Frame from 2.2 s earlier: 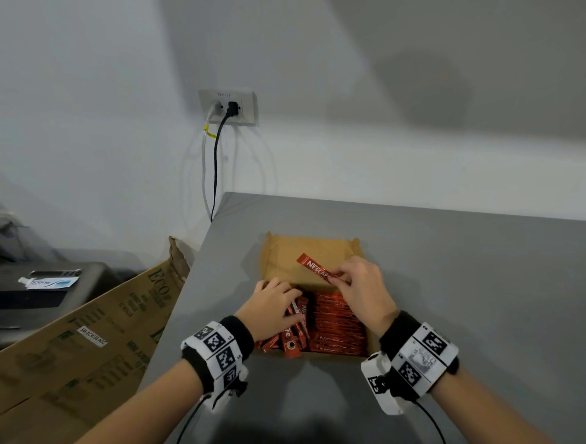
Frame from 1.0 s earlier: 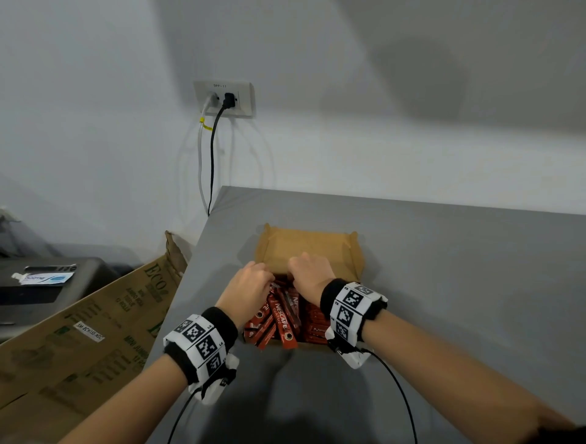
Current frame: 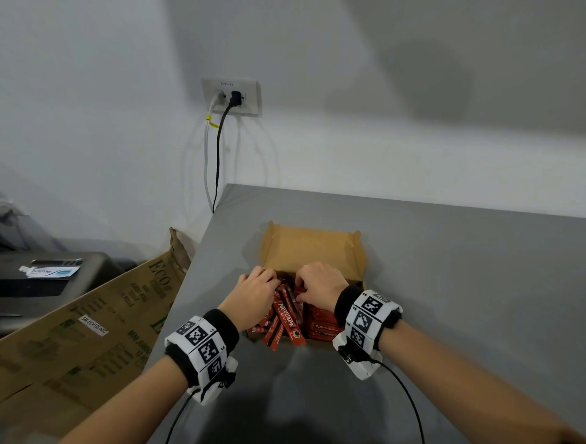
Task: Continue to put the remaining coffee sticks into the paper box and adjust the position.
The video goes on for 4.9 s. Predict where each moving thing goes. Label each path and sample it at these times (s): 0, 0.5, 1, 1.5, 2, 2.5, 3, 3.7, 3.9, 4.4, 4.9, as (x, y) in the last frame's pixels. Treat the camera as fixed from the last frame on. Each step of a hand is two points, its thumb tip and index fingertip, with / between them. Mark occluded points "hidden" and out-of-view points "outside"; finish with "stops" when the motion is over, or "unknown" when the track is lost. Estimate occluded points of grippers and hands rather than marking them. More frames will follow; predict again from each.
red Nescafe coffee stick: (299, 295) (312, 273) (314, 260) (304, 265) (272, 275) (275, 275) hidden hidden hidden hidden hidden
small bunch of red coffee sticks: hidden hidden hidden hidden hidden hidden hidden (286, 292) (306, 273) (345, 275) (330, 257)
left hand: (277, 288)/(284, 278) (271, 299)/(278, 288) (267, 314)/(268, 306) (274, 307)/(273, 301) (280, 293)/(283, 291) (281, 294)/(284, 291) (280, 293)/(276, 304) (269, 287)/(283, 274) (267, 288)/(280, 276) (281, 289)/(280, 281) (323, 282)/(320, 264)
right hand: (296, 293)/(298, 283) (313, 256)/(314, 252) (322, 258)/(316, 245) (301, 262)/(302, 246) (285, 268)/(278, 276) (287, 267)/(283, 274) (288, 263)/(283, 267) (282, 302)/(285, 291) (300, 278)/(302, 278) (333, 265)/(336, 262) (330, 244)/(326, 248)

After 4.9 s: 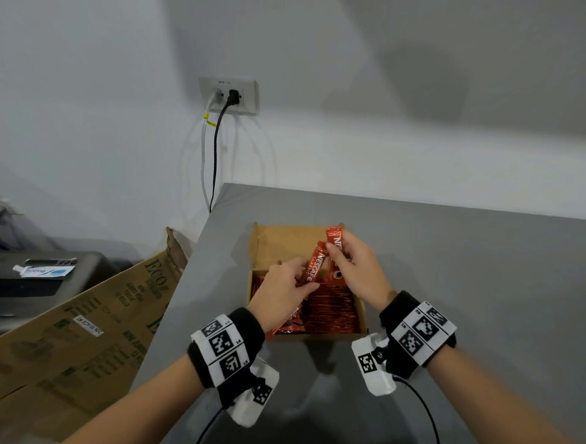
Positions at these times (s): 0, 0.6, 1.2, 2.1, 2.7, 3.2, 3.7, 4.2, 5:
small bunch of red coffee sticks: (328, 256) (334, 274) (333, 325) (346, 311) (328, 280) (333, 281) (331, 283) (341, 280) (332, 276)
left hand: (320, 282)/(317, 263) (322, 309)/(317, 275) (315, 323)/(311, 316) (317, 326)/(316, 328) (322, 320)/(322, 320) (322, 301)/(324, 281) (322, 301)/(324, 284) (319, 298)/(324, 279) (307, 286)/(313, 287)
right hand: (327, 244)/(323, 247) (325, 281)/(329, 281) (334, 331)/(331, 323) (351, 326)/(357, 318) (340, 279)/(338, 275) (341, 279)/(340, 282) (341, 279)/(334, 282) (343, 282)/(344, 285) (334, 277)/(336, 270)

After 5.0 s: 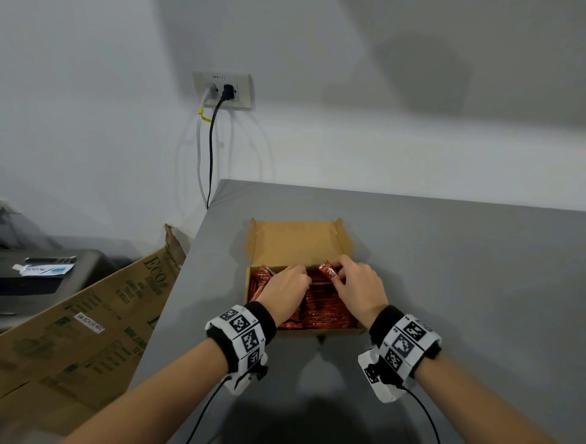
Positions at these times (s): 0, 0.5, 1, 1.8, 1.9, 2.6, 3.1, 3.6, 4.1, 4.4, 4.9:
small bunch of red coffee sticks: (330, 271) (330, 274) (344, 278) (346, 277) (344, 278) (332, 287) (340, 291) (343, 271) (353, 258) (337, 268) (328, 282)
left hand: (305, 281)/(311, 282) (306, 277)/(311, 279) (307, 277)/(315, 279) (317, 272)/(319, 274) (315, 273)/(318, 275) (313, 269)/(316, 272) (313, 269)/(314, 276) (308, 274)/(316, 275) (300, 273)/(303, 277) (287, 262)/(298, 264) (267, 266)/(280, 264)
right hand: (331, 272)/(333, 265) (336, 273)/(334, 268) (337, 283)/(339, 277) (337, 275)/(340, 281) (340, 275)/(342, 280) (328, 285)/(326, 273) (335, 289)/(329, 288) (342, 271)/(346, 277) (346, 273)/(345, 255) (339, 275)/(332, 253) (319, 282)/(330, 265)

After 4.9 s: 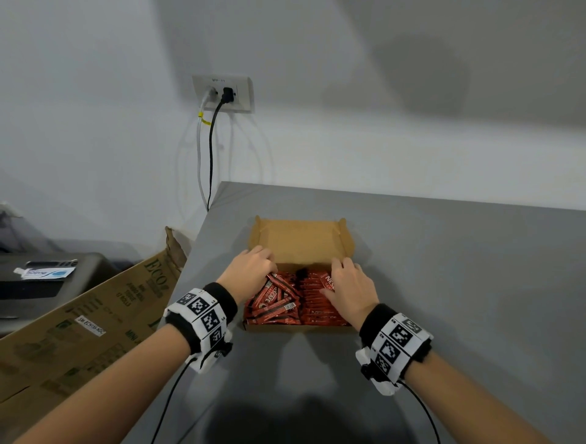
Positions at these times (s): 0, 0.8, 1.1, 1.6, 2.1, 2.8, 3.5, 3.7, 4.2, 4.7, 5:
few red coffee sticks: hidden hidden (284, 293) (278, 256) (340, 277) (335, 283) hidden hidden hidden hidden hidden
handful of red coffee sticks: hidden hidden hidden hidden hidden hidden hidden hidden (286, 306) (280, 295) (286, 275)
left hand: (267, 268)/(280, 266) (291, 307)/(272, 279) (282, 296)/(276, 270) (270, 260)/(279, 248) (333, 288)/(338, 271) (267, 307)/(267, 296) (278, 317)/(287, 292) (276, 319)/(295, 283) (264, 321)/(299, 282) (268, 296)/(287, 290) (283, 273)/(293, 266)
right hand: (319, 284)/(330, 266) (340, 285)/(346, 277) (330, 285)/(337, 280) (312, 272)/(312, 274) (337, 273)/(336, 270) (272, 307)/(280, 295) (337, 278)/(346, 282) (322, 277)/(331, 278) (306, 292)/(304, 285) (308, 292)/(305, 287) (305, 274)/(300, 258)

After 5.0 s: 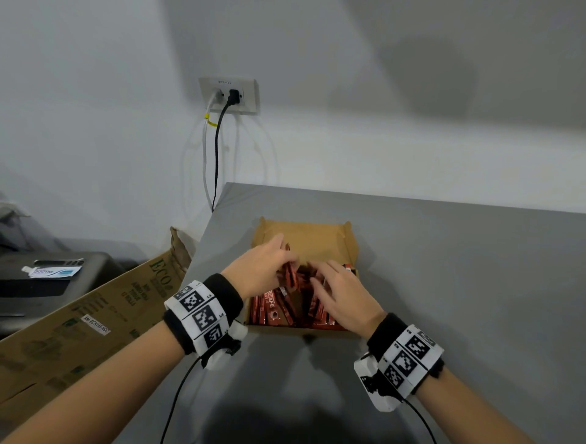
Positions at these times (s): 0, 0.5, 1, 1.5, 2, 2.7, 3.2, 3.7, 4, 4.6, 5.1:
handful of red coffee sticks: (290, 276) (321, 285) (337, 286) (331, 288) (334, 293) (323, 292) stops
red Nescafe coffee stick: hidden hidden hidden hidden hidden hidden hidden hidden hidden (359, 279) (398, 301)
left hand: (287, 274)/(298, 268) (315, 277)/(331, 264) (317, 272)/(335, 260) (309, 271)/(329, 251) (321, 283)/(338, 274) (291, 263)/(295, 267) (293, 289)/(284, 281) (285, 284)/(291, 277) (268, 277)/(286, 268) (278, 302)/(301, 297) (274, 301)/(301, 293)
right hand: (310, 275)/(304, 260) (327, 285)/(324, 254) (355, 279)/(356, 277) (353, 292)/(357, 284) (333, 309)/(346, 295) (347, 289)/(342, 283) (340, 291)/(333, 290) (337, 291)/(333, 290) (338, 287)/(333, 286) (357, 282)/(354, 281) (353, 281)/(353, 273)

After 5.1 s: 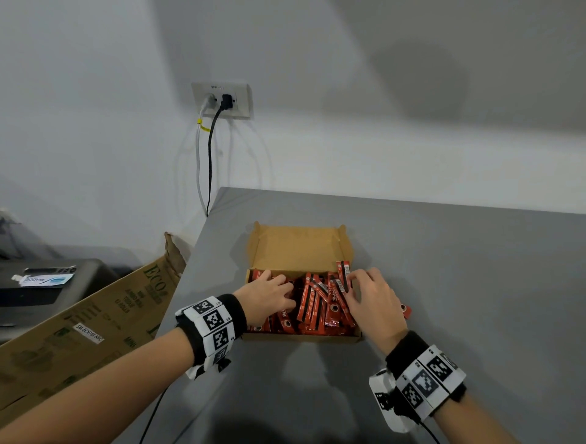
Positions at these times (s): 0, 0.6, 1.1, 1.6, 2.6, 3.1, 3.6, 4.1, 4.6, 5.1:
red Nescafe coffee stick: (394, 305) (379, 294) (379, 298) (398, 292) (394, 300) (335, 251) (316, 250) (295, 254) (255, 283) (258, 283)
bundle of red coffee sticks: (283, 311) (281, 298) (328, 275) (329, 291) hidden hidden hidden hidden hidden hidden
left hand: (269, 307)/(297, 298) (273, 294)/(289, 291) (336, 285)/(332, 282) (337, 281)/(322, 253) (287, 298)/(280, 277) (282, 301)/(286, 284) (282, 317)/(287, 286) (265, 338)/(272, 308) (273, 313)/(282, 284) (274, 312)/(281, 286)
right hand: (348, 285)/(348, 277) (378, 290)/(379, 275) (374, 299)/(378, 306) (341, 278)/(345, 280) (398, 307)/(391, 282) (331, 253)/(332, 241) (316, 251)/(311, 247) (293, 254)/(294, 244) (265, 268)/(264, 277) (268, 265)/(267, 271)

